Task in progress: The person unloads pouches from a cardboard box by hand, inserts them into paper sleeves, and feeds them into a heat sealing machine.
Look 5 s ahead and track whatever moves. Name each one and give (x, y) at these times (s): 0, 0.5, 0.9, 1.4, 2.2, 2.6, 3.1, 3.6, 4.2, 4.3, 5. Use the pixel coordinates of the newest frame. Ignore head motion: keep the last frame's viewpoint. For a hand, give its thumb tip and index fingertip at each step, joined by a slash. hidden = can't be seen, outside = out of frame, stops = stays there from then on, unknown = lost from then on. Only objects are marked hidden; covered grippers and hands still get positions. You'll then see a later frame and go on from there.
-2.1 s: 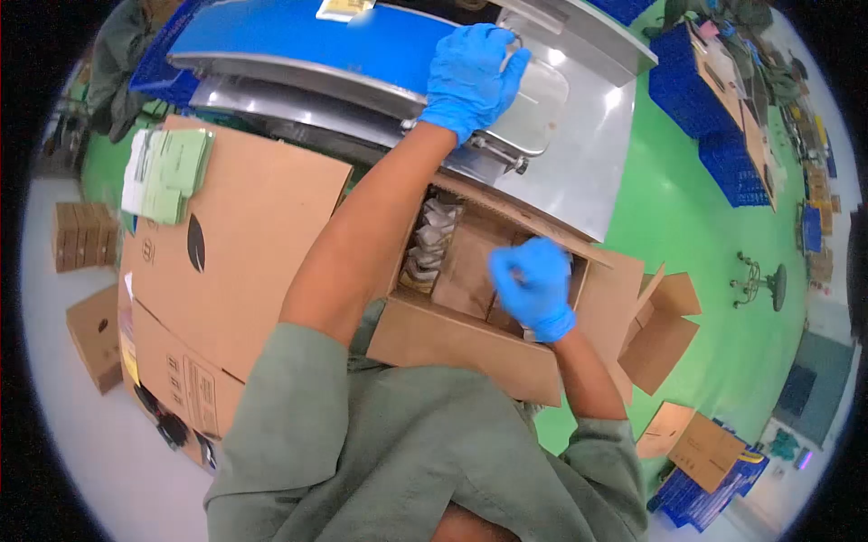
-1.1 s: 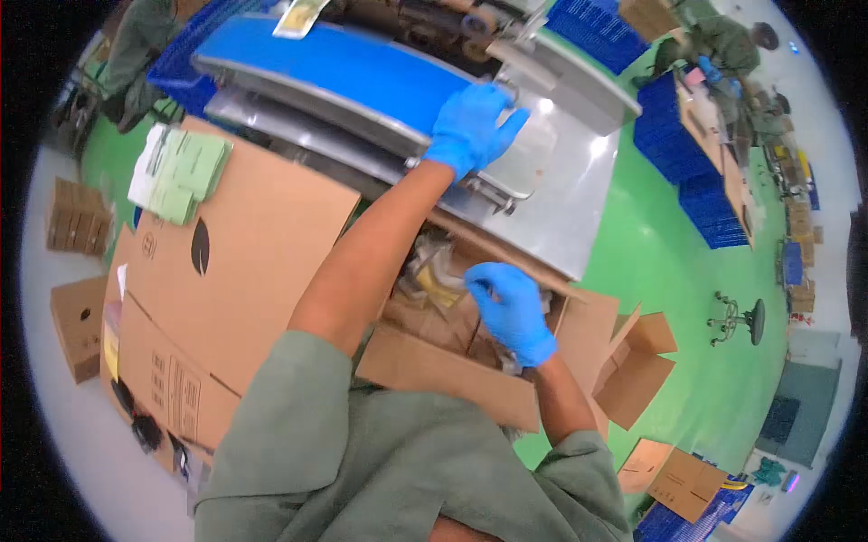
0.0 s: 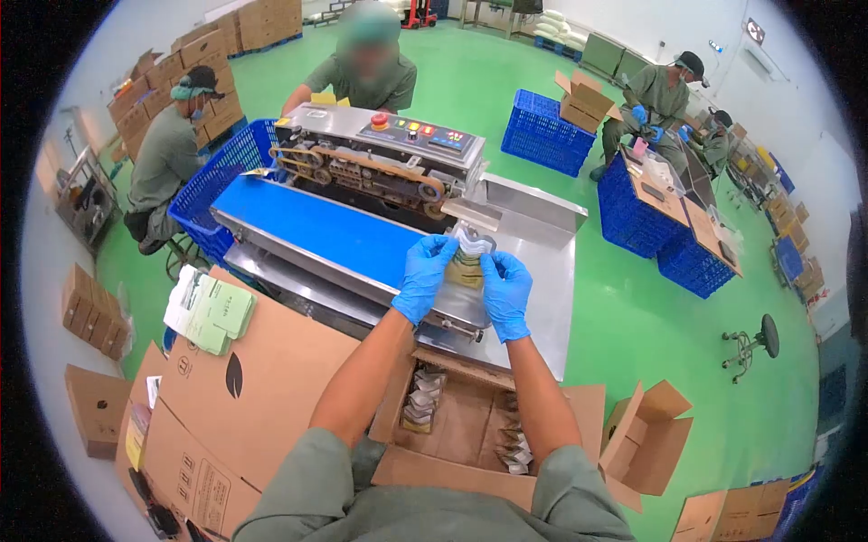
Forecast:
yellow-green foil pouch: (468, 257) (459, 237) (431, 225) (303, 194) (303, 194) (303, 194) (303, 194) hidden hidden hidden hidden
yellow-green foil pouch: (416, 420) (416, 420) (416, 420) hidden hidden hidden hidden (417, 432) (489, 284) (488, 262) (476, 255)
left hand: (455, 243)/(455, 240) (446, 215)/(445, 222) (421, 202)/(422, 210) (453, 228)/(449, 215) (489, 274)/(476, 275) (488, 270)/(472, 267) (488, 272)/(474, 267) (485, 267)/(470, 263) (467, 250)/(482, 244) (468, 248)/(476, 230) (461, 233)/(460, 231)
right hand: (485, 258)/(485, 258) (478, 233)/(476, 235) (449, 218)/(449, 224) (456, 242)/(454, 242) (428, 420)/(427, 419) (430, 423)/(431, 417) (428, 425)/(433, 426) (422, 432)/(426, 431) (514, 299)/(515, 294) (511, 271)/(510, 265) (491, 246)/(493, 248)

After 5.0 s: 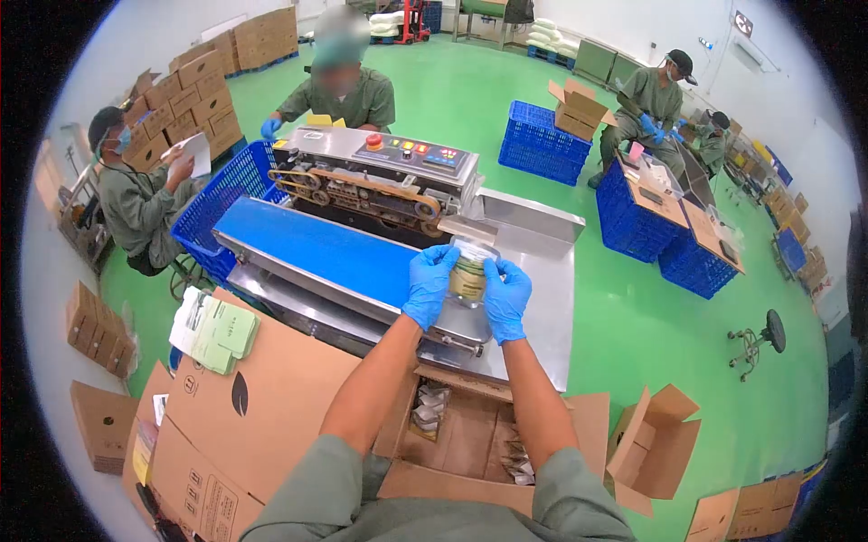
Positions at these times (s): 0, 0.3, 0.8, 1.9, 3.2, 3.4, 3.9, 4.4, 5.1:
yellow-green foil pouch: (471, 272) (461, 258) (429, 243) (274, 193) (274, 193) (274, 193) hidden hidden hidden
yellow-green foil pouch: (425, 427) (425, 427) (425, 427) (426, 422) (456, 267) (457, 260) (441, 243) (403, 233) (283, 204)
left hand: (457, 250)/(457, 248) (451, 238)/(449, 242) (421, 223)/(420, 225) (480, 286)/(473, 280) (448, 250)/(447, 250) (450, 238)/(448, 243) (432, 224)/(429, 227) (386, 219)/(381, 221) (482, 275)/(472, 269)
right hand: (488, 261)/(490, 264) (479, 248)/(477, 254) (449, 231)/(454, 239) (437, 424)/(441, 425) (479, 263)/(478, 264) (480, 254)/(478, 258) (462, 236)/(461, 245) (434, 229)/(437, 238) (446, 421)/(451, 419)

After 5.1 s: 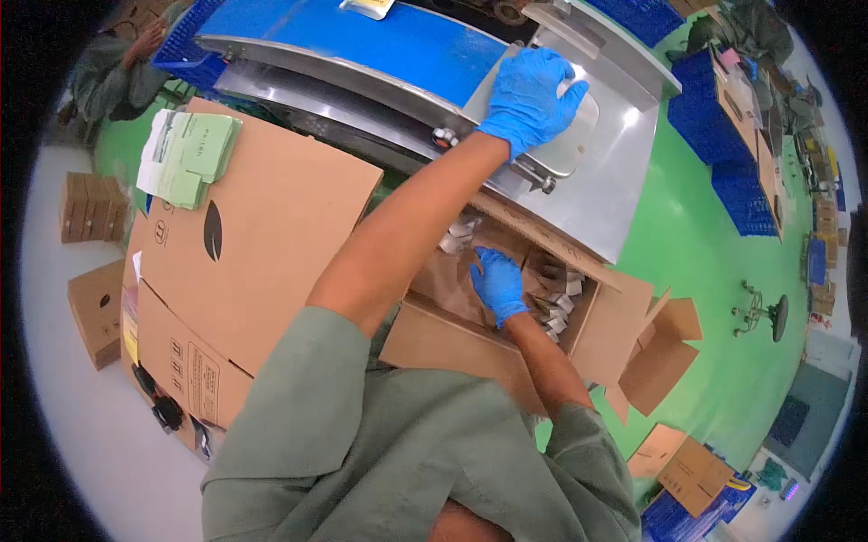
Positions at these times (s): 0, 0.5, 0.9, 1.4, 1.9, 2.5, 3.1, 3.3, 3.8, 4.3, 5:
yellow-green foil pouch: (452, 243) (471, 232) (604, 77) (581, 59) (553, 26) outside outside outside outside outside hidden
yellow-green foil pouch: hidden hidden (460, 235) (460, 235) (460, 235) (460, 235) (460, 235) (453, 232) (579, 101) (550, 71) (525, 42)
left hand: (582, 89)/(567, 77) (569, 82)/(560, 77) (557, 57)/(562, 50) (544, 35)/(541, 40) (520, 11)/(515, 19) outside (541, 59)/(529, 55) (528, 62)/(516, 56) (510, 50)/(533, 51) (525, 51)/(524, 46) (516, 11)/(511, 15)
right hand: (473, 262)/(479, 259) (501, 247)/(503, 242) (620, 94)/(618, 90) (587, 69)/(581, 72) (562, 34)/(554, 45) (535, 38)/(530, 44) (473, 245)/(480, 238) (459, 246)/(464, 245) (600, 127)/(605, 120) (570, 84)/(573, 77) (558, 36)/(550, 46)

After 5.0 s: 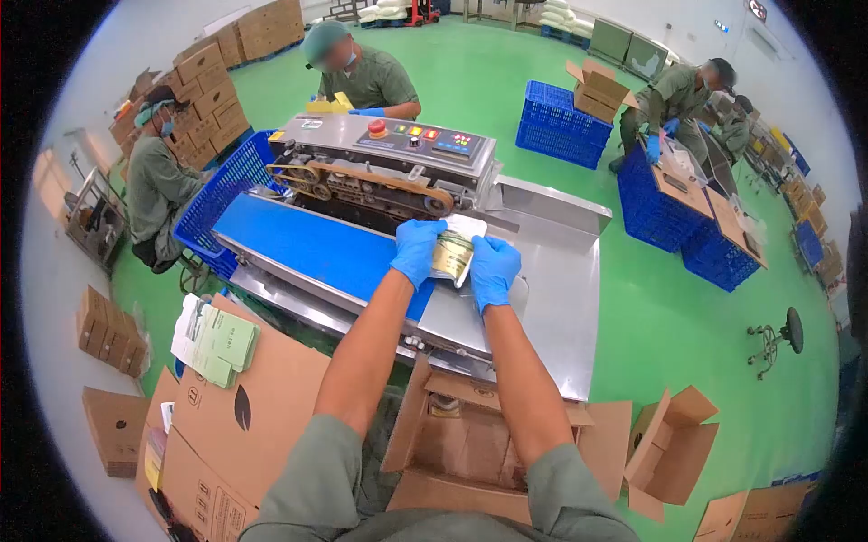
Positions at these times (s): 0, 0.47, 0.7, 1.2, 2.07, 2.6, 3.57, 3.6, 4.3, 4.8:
yellow-green foil pouch: (457, 249) (418, 237) (270, 192) (270, 192) (270, 192) (270, 192) (270, 192) (270, 192) hidden hidden
yellow-green foil pouch: (445, 406) (445, 406) (445, 406) (445, 406) (467, 319) (465, 278) (438, 243) (434, 242) (260, 194) (260, 194)
left hand: (447, 222)/(445, 225) (403, 217)/(393, 213) (422, 248)/(416, 239) (458, 289)/(451, 287) (437, 287)/(457, 281) (451, 273)/(450, 265) (423, 219)/(421, 227) (421, 219)/(418, 228) (503, 294)/(491, 284) (503, 296)/(488, 290)
right hand: (479, 236)/(478, 245) (447, 231)/(448, 237) (445, 301)/(446, 297) (464, 411)/(471, 403) (494, 331)/(498, 325) (483, 288)/(487, 282) (458, 232)/(457, 243) (454, 231)/(454, 242) (457, 453)/(464, 453) (458, 402)/(463, 397)

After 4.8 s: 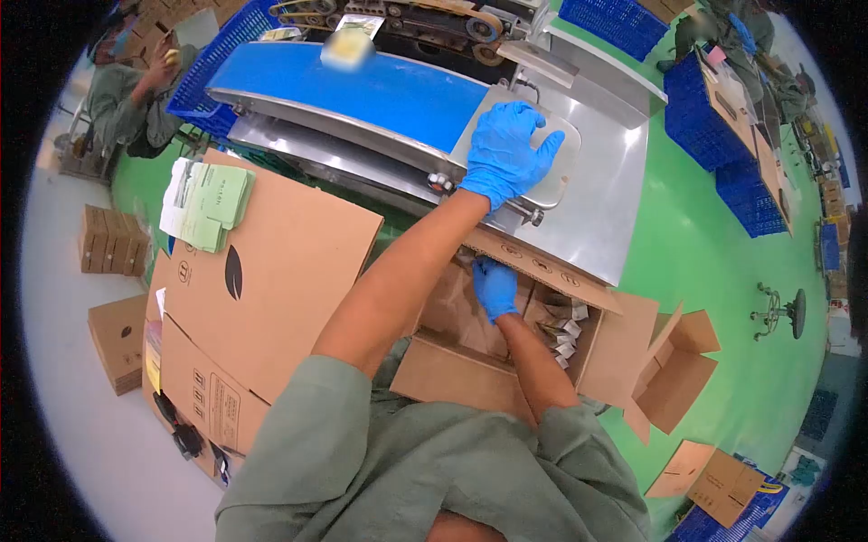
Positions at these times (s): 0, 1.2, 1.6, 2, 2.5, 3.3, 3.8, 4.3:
yellow-green foil pouch: (467, 257) (519, 118) (518, 94) (511, 78) (459, 62) (364, 27) stops
left hand: (559, 138)/(540, 128) (503, 92)/(502, 98) (502, 71)/(503, 74) (497, 54)/(493, 59) (442, 39)/(439, 44) (549, 126)/(535, 115) (550, 126)/(536, 121) (541, 127)/(531, 122)
right hand: (478, 262)/(483, 257) (544, 112)/(546, 113) (549, 94)/(546, 99) (540, 70)/(537, 81) (496, 51)/(497, 62) (491, 280)/(499, 275) (467, 249)/(472, 246) (496, 290)/(502, 287)

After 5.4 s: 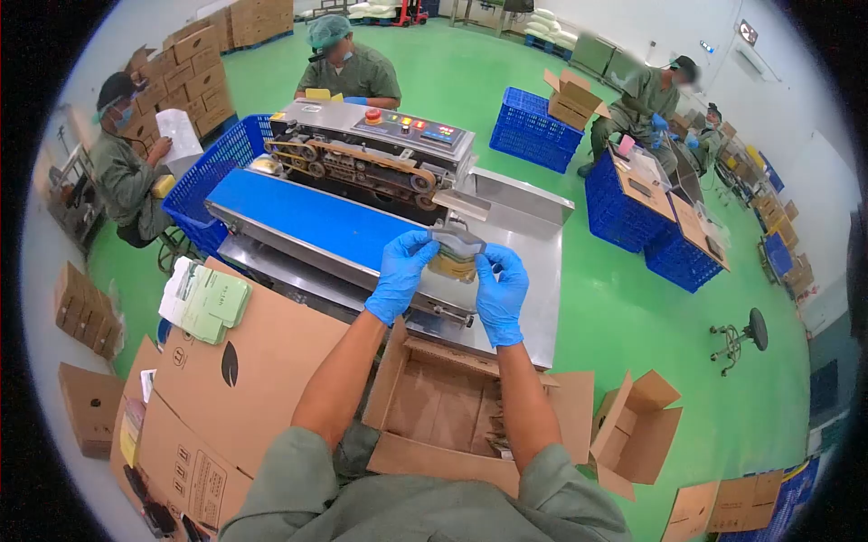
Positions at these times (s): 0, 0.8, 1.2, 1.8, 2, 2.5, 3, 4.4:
yellow-green foil pouch: (456, 253) (451, 240) (439, 221) (398, 207) (389, 191) (389, 191) (389, 191) hidden
yellow-green foil pouch: hidden hidden hidden hidden hidden hidden (507, 394) (461, 250)
left hand: (434, 245)/(435, 238) (442, 222)/(440, 225) (429, 202)/(425, 206) (376, 188)/(369, 185) (400, 196)/(395, 189) (476, 261)/(464, 250) (477, 264)/(463, 254) (445, 248)/(446, 241)
right hand: (474, 258)/(477, 252) (471, 234)/(471, 240) (458, 212)/(457, 223) (426, 199)/(428, 208) (422, 227)/(422, 229) (526, 437)/(530, 438) (507, 385)/(512, 380) (489, 252)/(492, 230)

